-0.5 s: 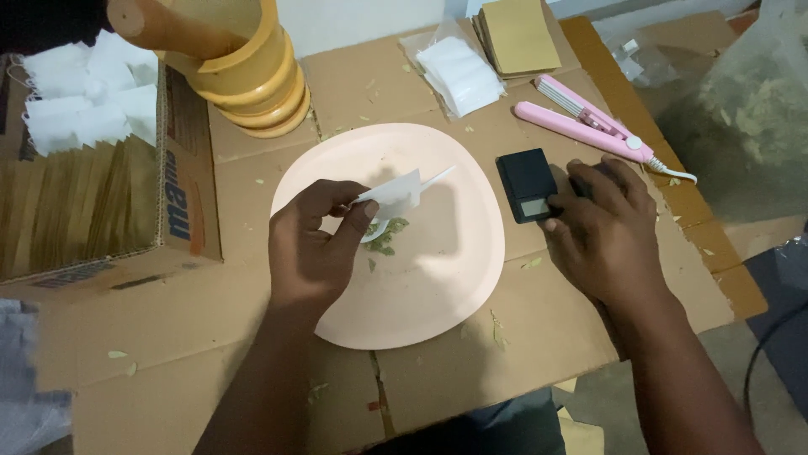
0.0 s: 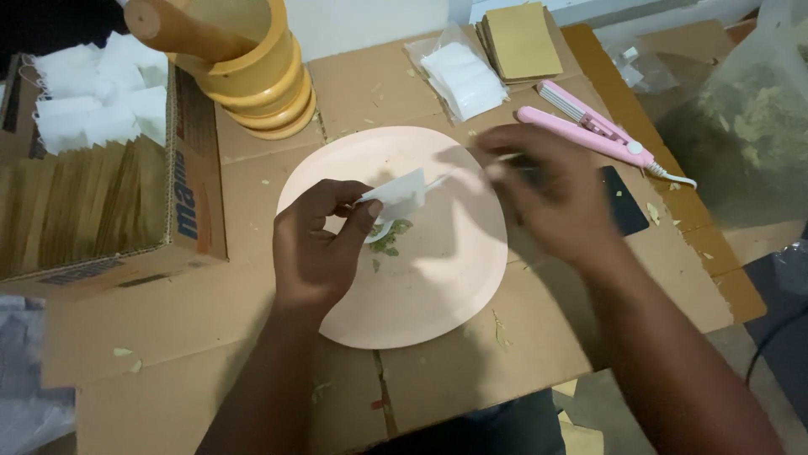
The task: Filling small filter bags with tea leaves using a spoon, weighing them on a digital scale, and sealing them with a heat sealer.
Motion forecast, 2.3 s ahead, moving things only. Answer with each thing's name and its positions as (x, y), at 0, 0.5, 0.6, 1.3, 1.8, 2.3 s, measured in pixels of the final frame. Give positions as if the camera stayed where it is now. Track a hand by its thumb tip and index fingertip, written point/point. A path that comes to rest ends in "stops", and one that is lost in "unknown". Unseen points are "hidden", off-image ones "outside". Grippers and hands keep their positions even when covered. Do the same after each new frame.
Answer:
white filter bag filled with tea leaves: (398, 197) (386, 203) (389, 206) (389, 207) (388, 207) (456, 162)
right hand: (491, 169)/(481, 145) (410, 199)/(397, 171) (414, 201)/(397, 176) (413, 201)/(398, 182) (413, 200)/(396, 183) (472, 165)/(470, 135)

